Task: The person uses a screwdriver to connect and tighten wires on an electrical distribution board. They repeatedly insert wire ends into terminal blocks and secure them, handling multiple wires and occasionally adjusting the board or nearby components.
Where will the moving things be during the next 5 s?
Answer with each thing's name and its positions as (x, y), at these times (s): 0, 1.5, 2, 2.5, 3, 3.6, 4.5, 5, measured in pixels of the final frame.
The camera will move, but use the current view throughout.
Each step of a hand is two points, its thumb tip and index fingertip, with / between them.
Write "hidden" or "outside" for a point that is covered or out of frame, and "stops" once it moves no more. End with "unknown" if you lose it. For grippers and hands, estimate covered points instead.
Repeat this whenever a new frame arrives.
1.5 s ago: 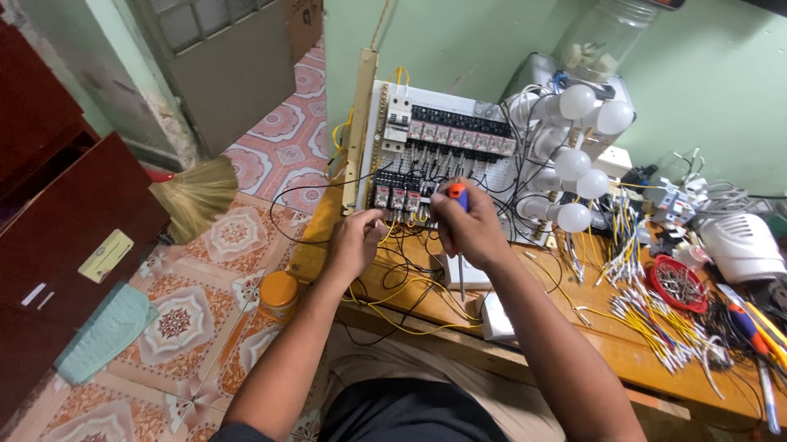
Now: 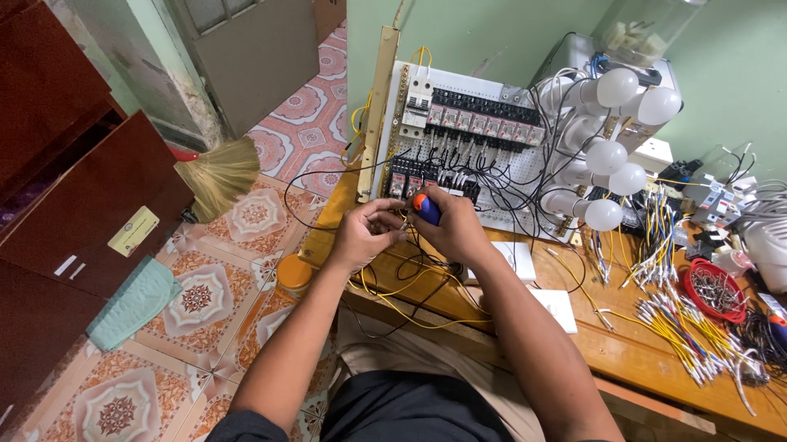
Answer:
orange and blue screwdriver: (424, 211) (467, 193) (469, 220) (427, 211) (417, 211) (409, 227) (411, 222) (416, 220)
long yellow wire: (393, 298) (401, 293) (401, 292) (400, 290) (407, 285) (400, 285) stops
left hand: (410, 236)/(404, 203) (401, 219)/(400, 217) (397, 215)/(396, 210) (401, 219)/(397, 223) stops
right hand: (415, 220)/(416, 205) (455, 184)/(444, 185) (481, 177)/(460, 182) (423, 224)/(430, 211) (413, 227)/(417, 210) (406, 263)/(401, 248) (407, 256)/(400, 241) (409, 253)/(408, 237)

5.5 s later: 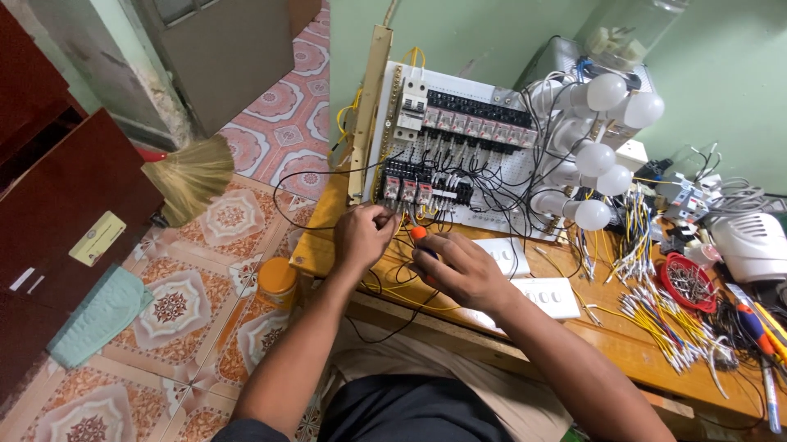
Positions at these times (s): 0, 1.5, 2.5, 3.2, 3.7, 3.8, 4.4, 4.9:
orange and blue screwdriver: (418, 235) hidden hidden hidden hidden hidden outside outside
right hand: (415, 267)/(413, 257) (388, 232)/(372, 230) (393, 224)/(372, 212) (392, 232)/(383, 221) (398, 237)/(388, 230) (408, 249)/(401, 243) outside outside

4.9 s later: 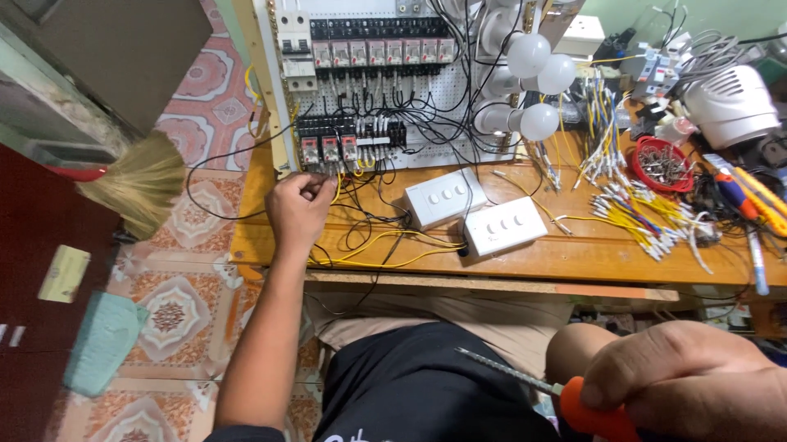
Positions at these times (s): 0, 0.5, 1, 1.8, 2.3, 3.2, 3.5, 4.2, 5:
orange and blue screwdriver: (588, 406) (627, 423) (543, 308) (536, 282) (534, 284) (532, 293) (403, 219) (338, 182) hidden
long yellow wire: (363, 250) (361, 248) (356, 246) (356, 250) (356, 251) (356, 250) (356, 251) (356, 248) (348, 256)
right hand: (643, 415)/(593, 402) outside/(695, 441) (556, 260)/(560, 257) (538, 239)/(540, 239) (534, 242)/(536, 241) (534, 255)/(533, 246) (411, 241)/(410, 240) (345, 207)/(339, 208) (325, 204)/(305, 191)

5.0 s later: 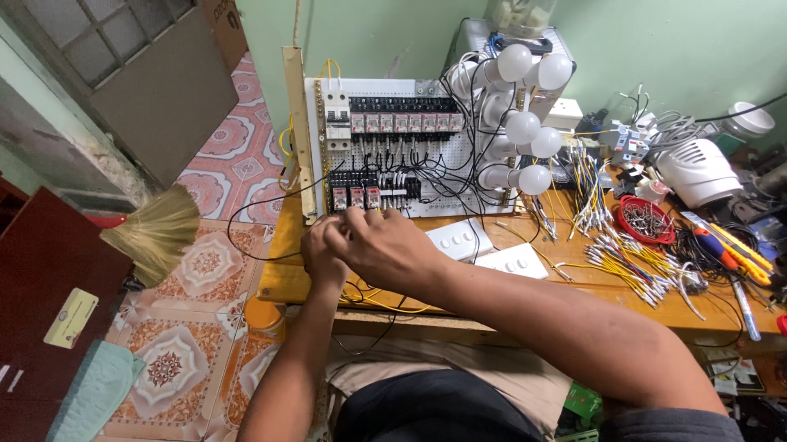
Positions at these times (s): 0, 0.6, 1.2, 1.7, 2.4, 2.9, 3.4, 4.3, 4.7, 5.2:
orange and blue screwdriver: hidden hidden hidden hidden (529, 220) (583, 264) (583, 267) (597, 259) (532, 234) (520, 236)
white three-switch box: (459, 239) (459, 239) (459, 239) (459, 239) (459, 239) (459, 239) (459, 239) (459, 239) (476, 233) (459, 239)
long yellow wire: (364, 296) (363, 294) (363, 296) (363, 295) (373, 287) (363, 290) (355, 294) (330, 282) (319, 279) (318, 275)
left hand: (352, 231)/(350, 231) (341, 234)/(341, 241) (348, 229)/(343, 238) (345, 226)/(342, 230) (356, 228)/(350, 234) (353, 237)/(351, 240) (365, 239)/(359, 219) (469, 288)/(481, 274) (471, 259)/(480, 252) (428, 276)/(426, 277)
right hand: (356, 241)/(338, 231) (344, 244)/(331, 237) (341, 245)/(332, 234) (349, 240)/(350, 239) (545, 211)/(549, 209) (612, 261)/(604, 266) (616, 263)/(603, 264) (613, 273)/(605, 250) (568, 251)/(539, 237) (538, 252)/(532, 241)

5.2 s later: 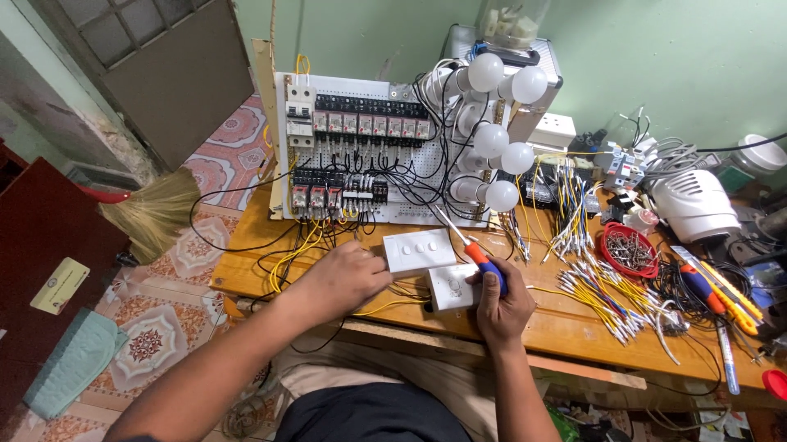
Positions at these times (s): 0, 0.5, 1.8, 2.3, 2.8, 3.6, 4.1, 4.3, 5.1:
orange and blue screwdriver: (476, 253) (475, 255) (474, 255) (487, 259) (487, 261) (507, 257) (671, 199) (607, 209) (617, 216)
long yellow wire: (278, 271) (282, 275) (322, 264) (280, 260) stops
left hand: (379, 284)/(377, 286) (364, 321)/(372, 292) (305, 288)/(315, 280) (378, 291)/(376, 259) (389, 272)/(385, 265) (392, 274)/(388, 266) (368, 298)/(369, 286) (361, 304)/(360, 291) (370, 289)/(368, 277)
right hand: (491, 272)/(489, 259) (490, 273)/(488, 260) (491, 271)/(488, 260) (501, 282)/(501, 266) (502, 277)/(501, 267) (521, 277)/(518, 262) (634, 199)/(645, 193) (584, 212)/(592, 207) (587, 212)/(597, 211)

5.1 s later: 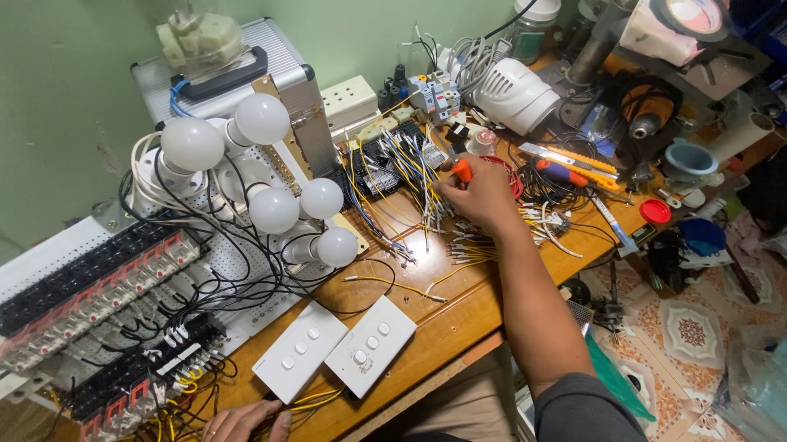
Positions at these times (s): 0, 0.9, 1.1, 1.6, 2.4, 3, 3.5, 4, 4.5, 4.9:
orange and blue screwdriver: (462, 171) (447, 180) (447, 179) (495, 162) (371, 291) (78, 430) (62, 435) (77, 419) (75, 428) (79, 422)
short yellow wire with white ends: hidden hidden hidden hidden (325, 270) outside outside outside outside outside
left hand: (287, 412)/(277, 400) (289, 419)/(282, 416) (291, 419)/(281, 417) (290, 423)/(280, 418) outside outside outside outside outside/(16, 439) outside
right hand: (435, 184)/(443, 176) (428, 203)/(441, 189) (437, 202)/(435, 184) (459, 178)/(472, 165) (312, 327)/(308, 301) outside outside outside outside outside

